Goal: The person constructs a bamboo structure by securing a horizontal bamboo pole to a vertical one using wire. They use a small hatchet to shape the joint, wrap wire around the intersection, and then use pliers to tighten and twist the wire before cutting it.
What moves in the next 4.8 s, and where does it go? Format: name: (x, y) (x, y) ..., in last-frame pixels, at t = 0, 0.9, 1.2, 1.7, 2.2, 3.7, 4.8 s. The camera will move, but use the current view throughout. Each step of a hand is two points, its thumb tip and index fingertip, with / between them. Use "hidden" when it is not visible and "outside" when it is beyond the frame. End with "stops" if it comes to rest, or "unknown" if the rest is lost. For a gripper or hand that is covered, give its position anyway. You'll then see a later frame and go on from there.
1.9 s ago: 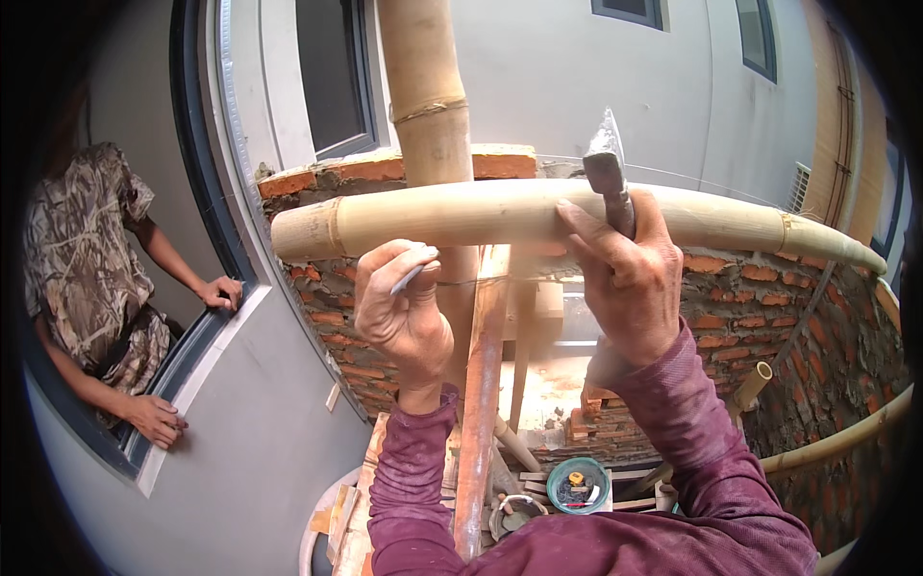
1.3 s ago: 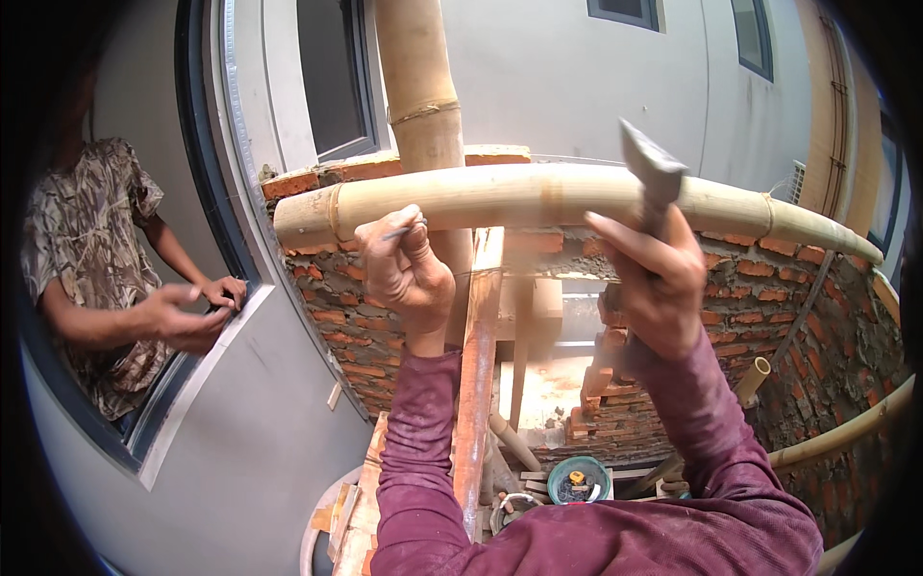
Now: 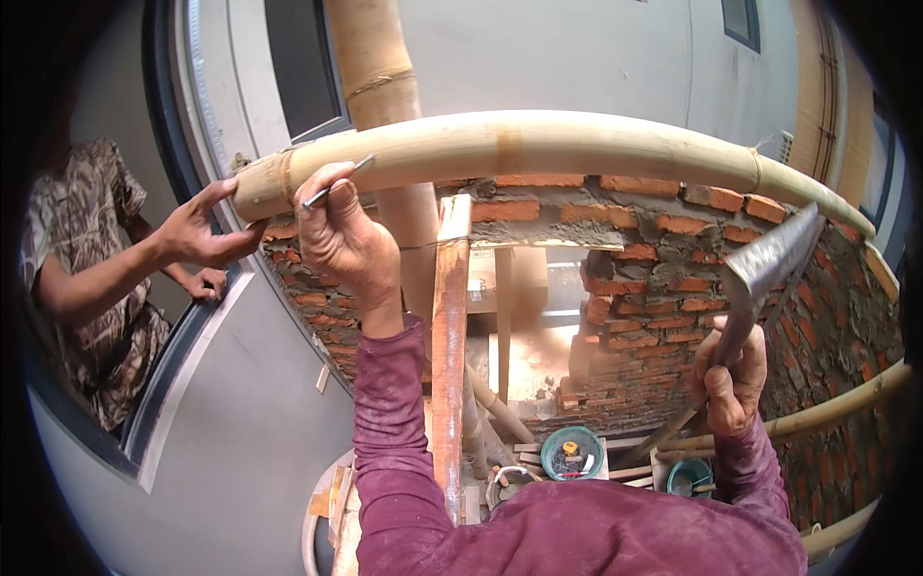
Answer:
small hatchet: (750, 295) (412, 104) (461, 46) outside (510, 66) (488, 98) (466, 113)
long steel nail: (339, 180) (362, 155) (356, 152) (365, 153) (374, 152) (365, 151) (365, 151)
long pale bamboo crosspiece: (541, 143) (527, 149) (519, 153) (527, 154) (523, 157) (508, 134) (531, 140)
left hand: (343, 176)/(348, 170) (383, 136)/(384, 145) (379, 137)/(379, 143) (386, 141)/(386, 145) (390, 138)/(389, 141) (343, 148)/(400, 126) (360, 150)/(419, 133)
right hand: (714, 373)/(720, 317) (534, 182)/(559, 154) (544, 161)/(568, 125) (597, 150)/(605, 106) (554, 158)/(571, 131) (548, 148)/(539, 103) (521, 196)/(537, 159)

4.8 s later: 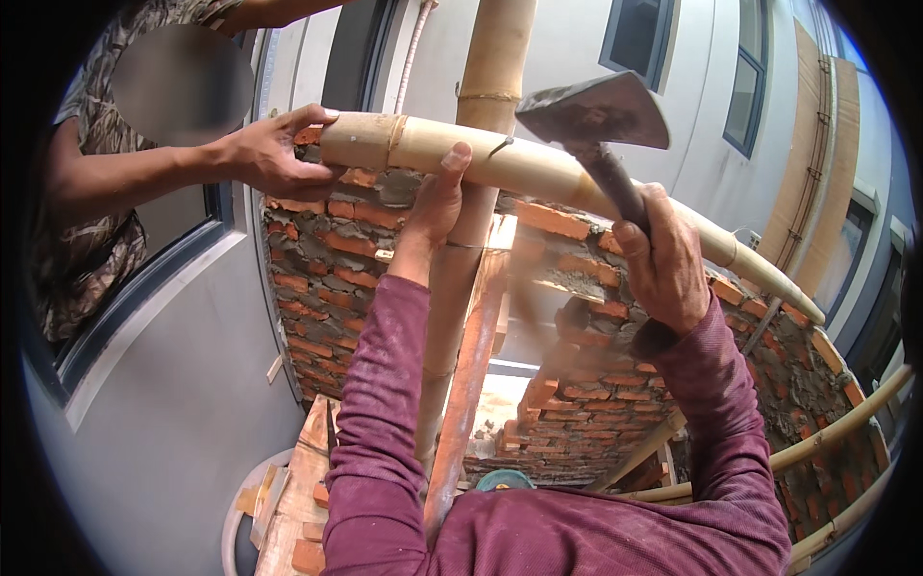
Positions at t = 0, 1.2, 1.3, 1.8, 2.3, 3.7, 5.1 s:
small hatchet: (598, 151) (790, 190) (580, 134) (571, 127) (581, 128) (590, 121) (790, 155)
long pale bamboo crosspiece: (591, 187) (586, 185) (585, 181) (584, 173) (590, 187) (578, 174) (585, 179)
left hand: (461, 144)/(494, 152) (462, 142)/(482, 147) (467, 142)/(489, 147) (470, 137)/(488, 141) (465, 136)/(480, 136) stops
right hand: (622, 217)/(628, 198) (720, 212)/(704, 209) (621, 205)/(631, 198) (624, 200)/(642, 194) (638, 186)/(650, 175) (614, 200)/(627, 190) (704, 195)/(699, 189)

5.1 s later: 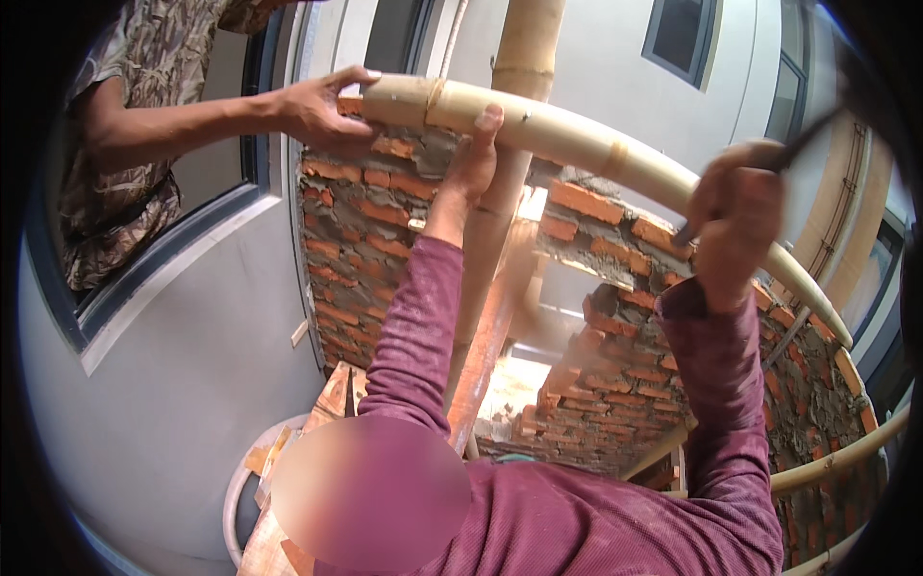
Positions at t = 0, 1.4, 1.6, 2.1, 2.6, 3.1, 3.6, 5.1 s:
small hatchet: (815, 132) (576, 140) (773, 91) (620, 143) (578, 459) (561, 495) (548, 520) hidden
long pale bamboo crosspiece: (620, 158) (613, 149) (621, 162) (653, 173) (604, 184) hidden hidden hidden
left hand: (497, 102)/(513, 112) (490, 94)/(510, 108) (490, 107)/(509, 116) (481, 158)/(475, 157) (410, 123)/(409, 135) (474, 306)/(430, 293) (464, 393)/(436, 388) (464, 428)/(421, 425)
right hand: (731, 167)/(726, 163) (632, 173)/(646, 172) (696, 155)/(706, 162) (663, 205)/(671, 197) (580, 458)/(577, 454) (591, 527)/(592, 525) (573, 537)/(571, 536) (429, 468)/(424, 457)

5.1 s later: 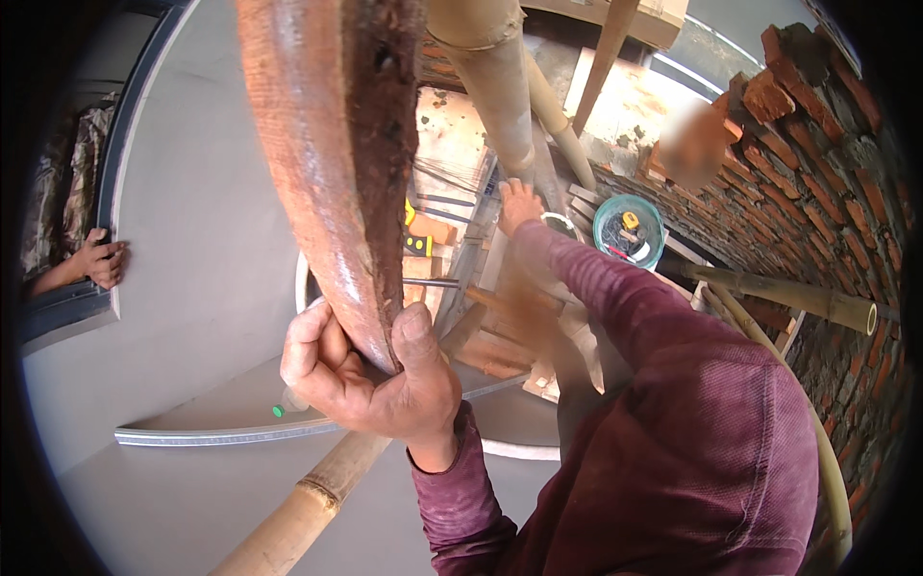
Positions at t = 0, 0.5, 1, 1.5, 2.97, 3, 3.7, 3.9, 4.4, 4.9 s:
thin tie wire: hidden hidden hidden hidden (506, 234) (507, 234) (517, 230) (534, 230) (521, 229) (489, 230)
left hand: (403, 310)/(312, 309) (555, 309)/(541, 298) (494, 231)/(485, 227) (509, 217)/(504, 211) (505, 243)/(492, 229) (505, 243)/(492, 228) (505, 238)/(506, 234) (510, 220)/(512, 219) (498, 220)/(501, 221) (493, 244)/(486, 242)
right hand: (508, 215)/(503, 199) (500, 212)/(497, 210) (503, 200)/(496, 185) (507, 204)/(499, 202) (504, 234)/(500, 233) (505, 235)/(500, 234) (533, 228)/(532, 222) (547, 248)/(541, 238) (666, 276)/(672, 272) (736, 263)/(739, 282)

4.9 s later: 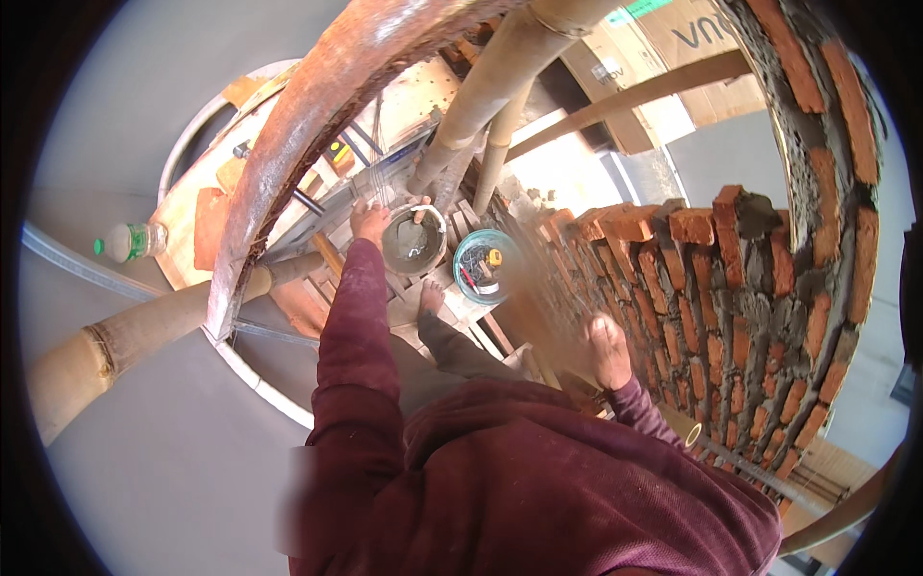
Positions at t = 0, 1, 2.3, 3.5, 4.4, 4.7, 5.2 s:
left hand: (374, 201)/(368, 196) (526, 211)/(540, 244) (620, 196)/(615, 238) (878, 386)/(877, 243) unknown
right hand: (598, 319)/(591, 338) (568, 402)/(555, 406) (561, 375)/(566, 373) (795, 311)/(786, 289) unknown

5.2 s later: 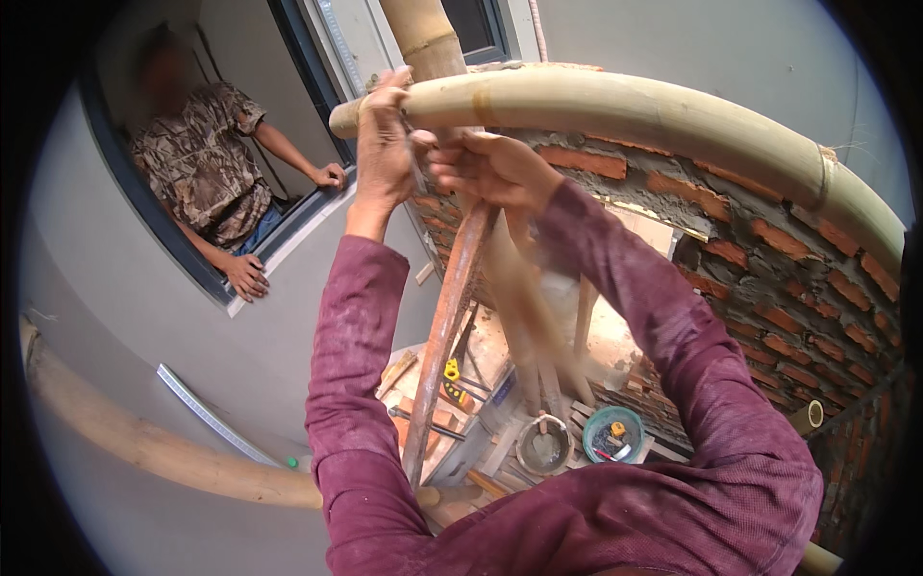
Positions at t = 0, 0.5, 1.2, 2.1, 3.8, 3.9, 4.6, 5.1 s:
thin tie wire: (425, 161) (617, 204) (602, 409) (586, 439) (537, 430) (519, 425) (521, 423) (503, 374)
left hand: (437, 132)/(391, 89) (557, 319)/(557, 289) (591, 416)/(592, 423) (560, 425)/(569, 429) (482, 407)/(489, 412) (463, 409)/(472, 415) (478, 405)/(489, 415) (470, 364)/(482, 373)
right hand: (465, 132)/(444, 143) (616, 260)/(602, 272) (626, 416)/(626, 395) (601, 457)/(604, 451) (680, 373)/(686, 363) (698, 373)/(700, 366) (690, 358)/(688, 358) (718, 386)/(717, 385)

